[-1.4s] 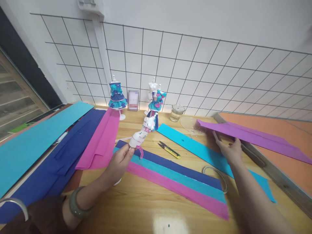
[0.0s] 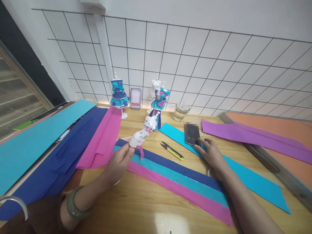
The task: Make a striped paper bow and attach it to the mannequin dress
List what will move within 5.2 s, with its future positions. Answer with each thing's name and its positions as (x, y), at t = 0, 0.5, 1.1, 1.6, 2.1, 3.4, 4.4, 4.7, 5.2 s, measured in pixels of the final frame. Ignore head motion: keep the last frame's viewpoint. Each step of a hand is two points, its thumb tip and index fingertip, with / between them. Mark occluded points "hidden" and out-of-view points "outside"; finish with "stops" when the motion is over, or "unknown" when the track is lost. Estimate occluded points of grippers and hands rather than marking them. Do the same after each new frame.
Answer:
white miniature mannequin on a stand: (142, 135) (142, 135) (142, 136) (142, 137) (150, 141) (152, 143) (142, 137) (144, 141) (147, 147)
small pink paper strip: (141, 151) (141, 151) (141, 151) (141, 151) (148, 159) (146, 158) (150, 154) (148, 153) hidden
left hand: (135, 150)/(139, 148) (135, 149)/(139, 145) (135, 150)/(139, 145) (136, 151)/(139, 151) (141, 157)/(140, 164) (145, 157)/(141, 166) (138, 150)/(137, 158) (142, 153)/(142, 159) (145, 156)/(144, 169)
right hand: (196, 146)/(198, 139) (197, 146)/(199, 139) (196, 147)/(198, 140) (195, 145)/(195, 137) (149, 165)/(142, 156) (148, 165)/(148, 174) (151, 155)/(148, 149) (155, 154)/(155, 144) (150, 159)/(151, 158)

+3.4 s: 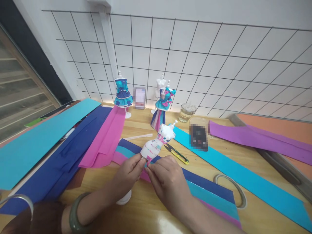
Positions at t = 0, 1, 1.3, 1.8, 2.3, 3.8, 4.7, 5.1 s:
white miniature mannequin on a stand: (156, 146) (145, 138) (146, 142) (150, 149) (150, 152) (146, 155) (147, 155) (146, 153)
left hand: (147, 159)/(143, 169) (141, 152)/(139, 160) (144, 155)/(144, 162) (147, 158)/(146, 172) (148, 161)/(146, 173) (146, 157)/(147, 174) (147, 159)/(147, 177) (144, 157)/(150, 174)
right hand: (151, 169)/(150, 178) (154, 158)/(151, 151) (157, 157)/(158, 146) (153, 162)/(154, 161) (154, 163)/(152, 163) (154, 165)/(148, 165) (154, 164)/(150, 166) (155, 160)/(152, 163)

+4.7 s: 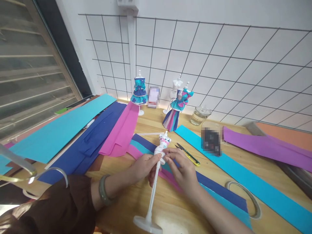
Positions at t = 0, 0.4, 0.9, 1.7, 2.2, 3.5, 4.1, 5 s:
white miniature mannequin on a stand: (161, 150) (160, 148) (156, 140) (160, 143) (160, 143) (161, 146) stops
small pink paper strip: hidden hidden (165, 150) hidden hidden (164, 163) stops
left hand: (161, 153)/(159, 170) (158, 151)/(162, 168) (152, 146)/(159, 158) (158, 153)/(157, 161) (159, 153)/(158, 161) (160, 155)/(158, 163) stops
right hand: (168, 158)/(164, 160) (170, 155)/(166, 158) (171, 158)/(165, 152) (164, 156)/(164, 159) (164, 155)/(163, 160) (164, 157)/(162, 160) (164, 157)/(162, 162) (164, 157)/(164, 163)

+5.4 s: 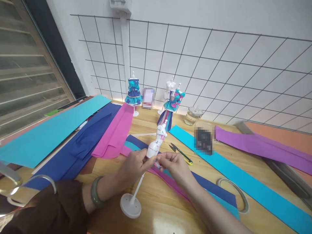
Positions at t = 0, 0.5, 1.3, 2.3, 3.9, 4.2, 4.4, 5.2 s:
white miniature mannequin on a stand: (155, 147) (154, 145) (152, 142) (153, 143) (146, 138) (146, 138) (143, 135) (150, 144)
small pink paper strip: (158, 164) (157, 164) (160, 165) (161, 153) (156, 153) (154, 158) (159, 158) (157, 160)
left hand: (155, 157)/(148, 163) (154, 154)/(149, 162) (149, 149)/(146, 160) (146, 147)/(151, 162) (142, 140)/(142, 154) (142, 139)/(144, 153) (140, 138)/(142, 151) (145, 142)/(145, 161)
right hand: (156, 156)/(155, 162) (156, 155)/(155, 162) (159, 156)/(159, 163) (161, 151)/(160, 158) (160, 158)/(153, 149) (159, 159)/(153, 156) (162, 158)/(158, 150) (158, 161)/(157, 155)

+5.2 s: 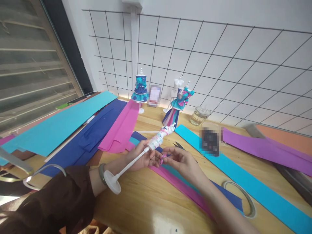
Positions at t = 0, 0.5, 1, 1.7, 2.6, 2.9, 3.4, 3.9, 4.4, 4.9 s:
white miniature mannequin on a stand: (156, 140) (148, 131) (152, 135) (154, 136) (153, 136) (153, 137) (152, 131) (156, 135) (158, 136) (161, 142)
small pink paper strip: (163, 157) (163, 156) (166, 153) (163, 155) (163, 152) (163, 154) (186, 140) (185, 143) (184, 146) (184, 146)
left hand: (151, 139)/(151, 157) (144, 133)/(145, 145) (147, 136)/(151, 150) (147, 137)/(150, 154) (149, 137)/(150, 151) (150, 139)/(152, 152) (146, 136)/(155, 146) (147, 138)/(156, 151) (149, 139)/(161, 151) (155, 149)/(159, 160)
right hand: (164, 158)/(162, 153) (166, 158)/(164, 160) (165, 154)/(169, 154) (162, 157)/(163, 161) (166, 153)/(161, 164) (163, 155)/(163, 153) (186, 142)/(186, 144) (188, 146)/(184, 147) (192, 146)/(190, 143) (167, 159)/(164, 161)

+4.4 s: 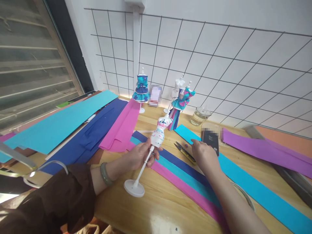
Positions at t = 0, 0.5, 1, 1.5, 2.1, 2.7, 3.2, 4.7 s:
white miniature mannequin on a stand: (158, 135) (162, 142) (163, 144) (163, 144) (163, 146) (160, 142) stops
left hand: (149, 138)/(161, 150) (156, 148)/(160, 159) (160, 152)/(161, 164) (158, 147)/(162, 162) (158, 147)/(164, 164) (154, 144)/(163, 159) (158, 148)/(162, 163) (153, 144)/(155, 159)
right hand: (193, 146)/(190, 143) (167, 158)/(165, 160) (170, 159)/(168, 165) (169, 154)/(168, 164) (169, 153)/(169, 162) (174, 149)/(167, 158) (167, 155)/(165, 161) (169, 155)/(167, 161)

